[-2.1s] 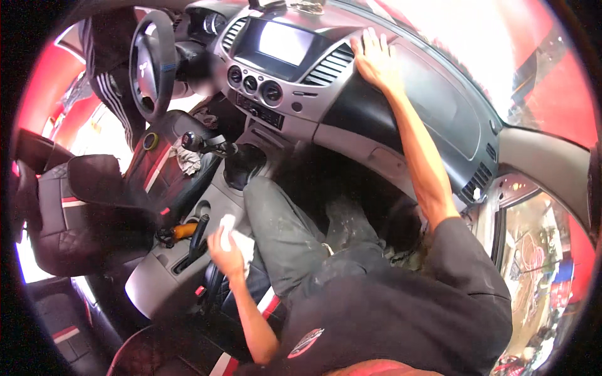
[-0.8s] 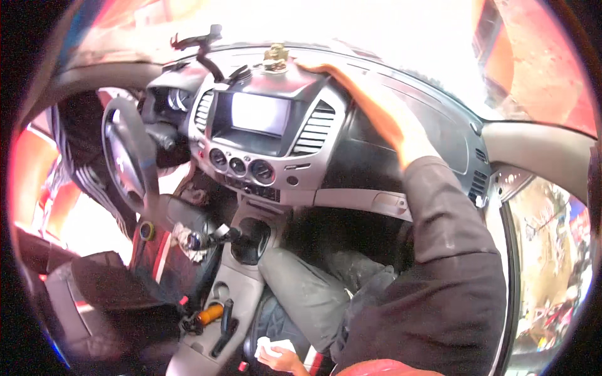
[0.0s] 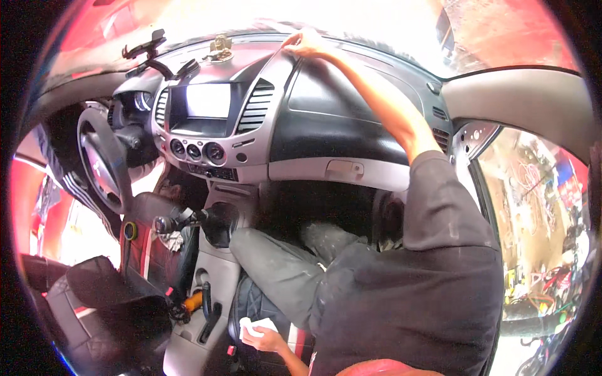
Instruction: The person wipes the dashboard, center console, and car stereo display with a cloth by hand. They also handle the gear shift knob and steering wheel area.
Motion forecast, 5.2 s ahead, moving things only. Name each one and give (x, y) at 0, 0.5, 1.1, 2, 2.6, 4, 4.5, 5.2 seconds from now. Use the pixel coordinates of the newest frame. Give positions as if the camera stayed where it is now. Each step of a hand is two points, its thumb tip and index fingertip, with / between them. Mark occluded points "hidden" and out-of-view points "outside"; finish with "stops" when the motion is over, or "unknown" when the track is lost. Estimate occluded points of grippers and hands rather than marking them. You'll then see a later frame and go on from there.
right hand: (279, 50)/(278, 49) (258, 52)/(259, 48) (262, 48)/(263, 44) (274, 52)/(273, 46) (271, 54)/(271, 45) (279, 40)/(281, 37) (273, 53)/(274, 44) (261, 54)/(263, 45)

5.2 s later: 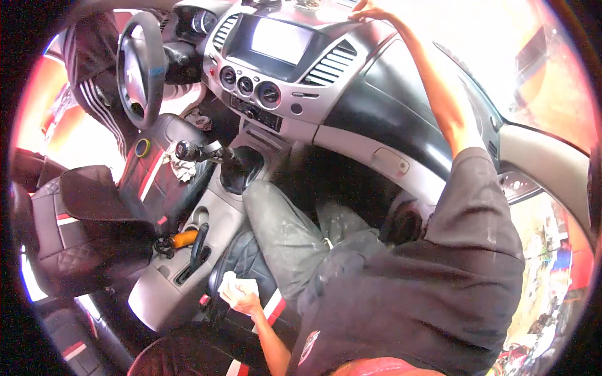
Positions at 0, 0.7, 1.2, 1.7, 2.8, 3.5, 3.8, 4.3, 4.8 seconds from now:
right hand: (348, 20)/(351, 12) (344, 17)/(347, 10) (343, 14)/(344, 8) (340, 13)/(342, 7) (330, 18)/(330, 12) (334, 15)/(335, 9) stops

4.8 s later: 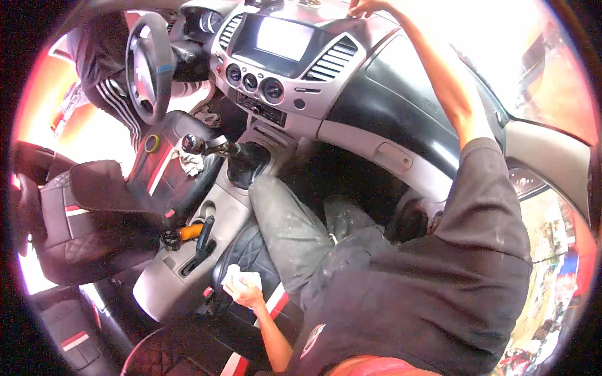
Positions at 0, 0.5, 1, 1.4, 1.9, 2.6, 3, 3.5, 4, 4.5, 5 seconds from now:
white wiping cloth: (243, 278) (241, 252) (383, 23) (317, 46) (372, 24) (261, 222) (261, 218) (284, 180) (233, 130) (232, 147) (260, 149)
left hand: (240, 281)/(232, 275) (227, 249)/(219, 243) (247, 215)/(254, 205) (245, 273)/(232, 267) (248, 271)/(235, 264) (338, 220)/(332, 217) (329, 218)/(322, 211) (246, 246)/(248, 243) (236, 266)/(238, 272) stops

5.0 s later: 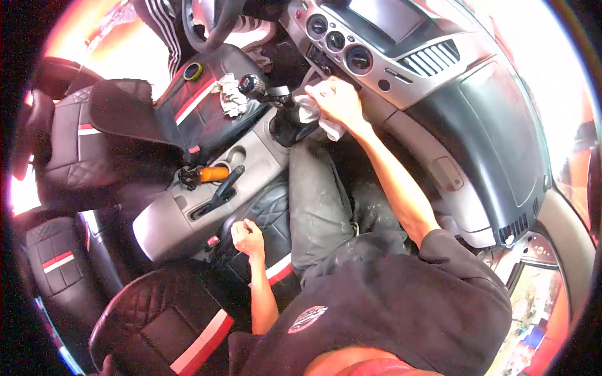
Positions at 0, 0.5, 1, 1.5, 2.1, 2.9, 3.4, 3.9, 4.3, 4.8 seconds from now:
white wiping cloth: (318, 113) (284, 135) (262, 188) stops
left hand: (246, 221)/(247, 228) (281, 147)/(262, 124) (274, 194)/(266, 181) (272, 190)/(260, 176) stops
right hand: (308, 95)/(310, 91) (292, 118)/(284, 105) (267, 106)/(261, 96) (265, 109)/(256, 98) (266, 109)/(257, 100) (263, 112)/(256, 100) (266, 108)/(258, 98) (267, 104)/(263, 100) stops

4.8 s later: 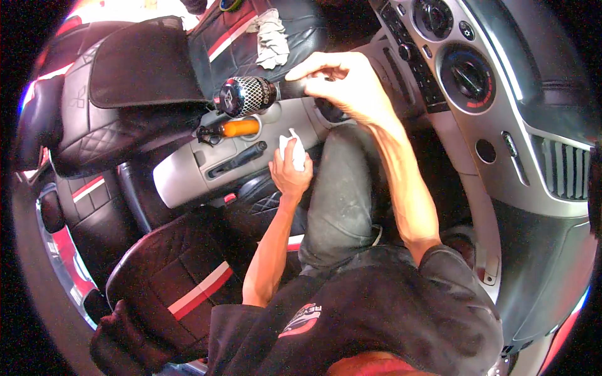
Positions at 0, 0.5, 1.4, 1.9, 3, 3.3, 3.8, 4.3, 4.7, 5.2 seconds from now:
right hand: (295, 89)/(290, 79) (297, 93)/(293, 81) (325, 87)/(323, 79) (326, 85)/(328, 80) (322, 82)/(320, 73) (318, 85)/(316, 74) (323, 90)/(330, 86) (322, 89)/(332, 87) (329, 88)/(340, 88) (332, 80)/(343, 81)

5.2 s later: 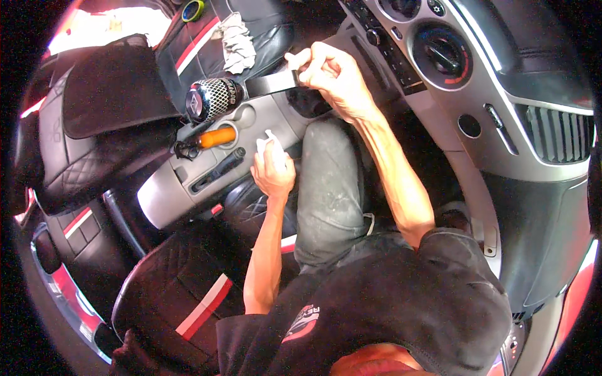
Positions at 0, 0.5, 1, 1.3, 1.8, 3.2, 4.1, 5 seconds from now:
white wiping cloth: (271, 149) (270, 150) (271, 150) (270, 150) (271, 151) (270, 152) (270, 149) (259, 139)
left hand: (285, 156)/(271, 141) (284, 157)/(270, 141) (285, 156)/(271, 142) (285, 156)/(271, 142) (285, 157)/(270, 142) (282, 158)/(268, 143) (291, 151)/(277, 139) (270, 132)/(244, 124)
right hand: (299, 75)/(311, 75) (290, 79)/(301, 75) (293, 74)/(307, 71) (290, 77)/(303, 72) (292, 71)/(304, 61) (301, 91)/(304, 77) (238, 24)/(214, 69) (284, 41)/(294, 26)

